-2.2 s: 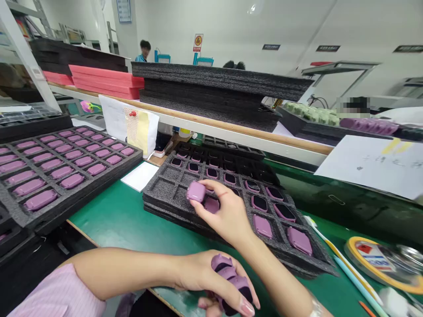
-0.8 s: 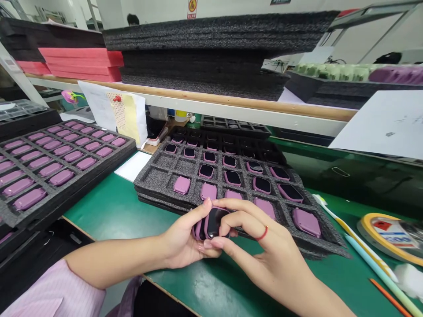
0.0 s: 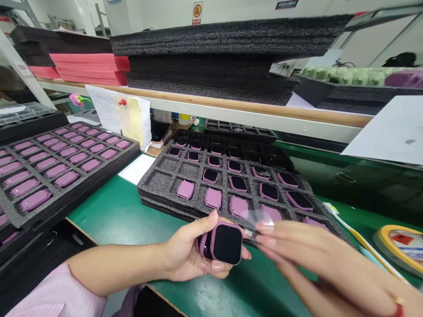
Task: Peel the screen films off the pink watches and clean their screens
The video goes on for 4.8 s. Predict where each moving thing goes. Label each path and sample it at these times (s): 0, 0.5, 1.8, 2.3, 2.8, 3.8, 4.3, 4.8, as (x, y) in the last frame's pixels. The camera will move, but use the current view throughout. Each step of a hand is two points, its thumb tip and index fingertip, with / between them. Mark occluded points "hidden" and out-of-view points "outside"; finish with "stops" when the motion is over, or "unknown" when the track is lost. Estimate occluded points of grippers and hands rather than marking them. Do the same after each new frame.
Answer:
pink smartwatch body: (227, 244) (227, 240) (158, 178) stops
pink smartwatch body: (209, 244) (209, 245) hidden (219, 276) (219, 239) (226, 246) (228, 243) (243, 273)
pink smartwatch body: (202, 243) (202, 246) hidden (208, 252) (203, 242) (205, 244) (208, 231) (222, 244)
clear screen film: (256, 220) (228, 237) hidden hidden hidden hidden hidden hidden
clear screen film: hidden hidden hidden hidden (221, 238) (248, 216) hidden hidden
right hand: (276, 253)/(258, 239) (232, 275)/(218, 253) (165, 191)/(170, 165) (229, 203)/(215, 198) (222, 246)/(227, 251) (259, 244)/(255, 242) (278, 271)/(263, 260) outside

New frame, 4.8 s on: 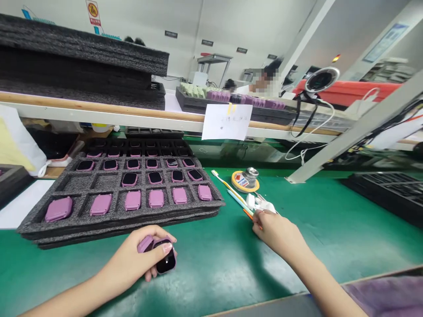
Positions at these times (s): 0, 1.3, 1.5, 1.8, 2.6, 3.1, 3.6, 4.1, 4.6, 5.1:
pink smartwatch body: (165, 257) (169, 254) (172, 253) (173, 257) (175, 257) (175, 256) (175, 258) (176, 257) (176, 259) (173, 257)
pink smartwatch body: (145, 244) (155, 255) (158, 255) (160, 260) (163, 262) (163, 261) (163, 261) (164, 260) (165, 262) (158, 258)
orange pointed stick: (251, 217) (272, 174) (274, 184) (215, 270) (204, 298) (201, 300) (218, 288) (200, 299) (202, 301) (238, 239)
left hand: (177, 243)/(171, 243) (166, 253)/(172, 246) (167, 258)/(172, 247) (169, 261)/(173, 249) (172, 263)/(174, 252) (172, 263)/(174, 252) (173, 263)/(174, 251) (173, 263)/(173, 252) (173, 264)/(173, 253) (171, 259)/(172, 250)
right hand: (262, 221)/(257, 225) (262, 164)/(259, 170) (254, 178)/(249, 185) (194, 259)/(194, 263) (191, 279)/(187, 282) (189, 278)/(184, 285) (196, 266)/(195, 268) (191, 280)/(185, 284) (192, 279)/(186, 284) (227, 236)/(233, 255)

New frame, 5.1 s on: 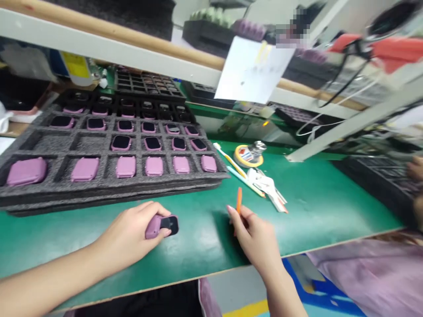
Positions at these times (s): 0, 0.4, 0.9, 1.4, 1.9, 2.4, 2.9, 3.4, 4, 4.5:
orange pointed stick: (238, 210) (229, 198) stops
orange pointed stick: (282, 204) (282, 204) (293, 176) (293, 142) (233, 248) (206, 263) (201, 260) (201, 263) (215, 260) (240, 248)
left hand: (167, 228)/(168, 219) (168, 225)/(167, 215) (167, 225)/(168, 218) (164, 227)/(168, 219) (168, 234)/(172, 225) (168, 233)/(172, 225) (169, 234)/(171, 225) (170, 234)/(171, 226) (171, 234)/(172, 226) (170, 234)/(175, 225)
right hand: (227, 207)/(230, 224) (286, 193)/(285, 198) (287, 182)/(293, 188) (271, 136)/(267, 141) (197, 231)/(191, 235) (189, 243)/(188, 248) (189, 244)/(186, 247) (188, 243)/(186, 250) (188, 240)/(189, 248) (205, 225)/(206, 227)

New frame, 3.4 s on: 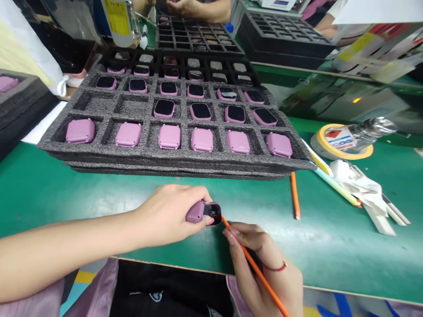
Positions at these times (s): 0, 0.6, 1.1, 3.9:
pink smartwatch body: (212, 213) (212, 213) (214, 215) (225, 222)
pink smartwatch body: (195, 212) (196, 213) (198, 213) (173, 207)
orange pointed stick: (256, 269) (281, 273) (343, 280) (253, 307)
white utility knife: (393, 209) (393, 209) (393, 209) (316, 316)
left hand: (209, 218)/(210, 210) (210, 219)/(212, 210) (209, 219)/(216, 210) (303, 291)/(301, 288)
right hand: (232, 235)/(231, 243) (233, 232)/(235, 242) (263, 222)/(263, 224) outside/(314, 311)

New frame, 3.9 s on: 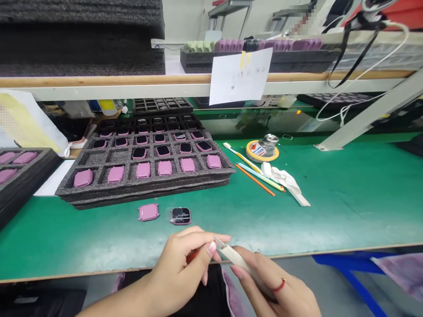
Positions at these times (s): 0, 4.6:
white utility knife: (239, 261) (250, 251)
left hand: (217, 239)/(231, 247) (216, 253)/(223, 261)
right hand: (238, 273)/(231, 253) (246, 253)/(240, 239)

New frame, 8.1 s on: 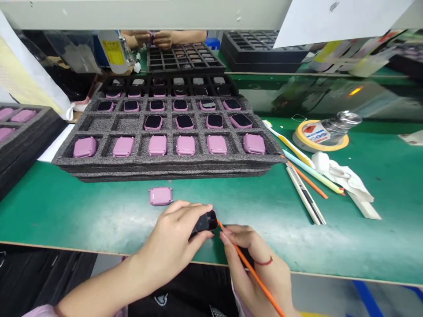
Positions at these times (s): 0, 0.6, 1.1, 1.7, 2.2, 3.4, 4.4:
pink smartwatch body: (206, 222) (207, 221) (207, 222) (206, 221) (208, 222) (166, 222) (160, 205)
orange pointed stick: (252, 270) (261, 269) (248, 269) (246, 268) (282, 262) (310, 179) hidden
left hand: (210, 230)/(213, 207) (208, 230)/(213, 208) (207, 230)/(212, 207) (206, 229)/(212, 206) (208, 229)/(212, 207) (201, 220)/(191, 203) (155, 175)/(203, 176)
right hand: (227, 236)/(223, 242) (231, 241)/(230, 243) (228, 241)/(224, 247) (226, 239)/(224, 245) (239, 229)/(238, 233) (186, 203)/(166, 181) (228, 147)/(233, 153)

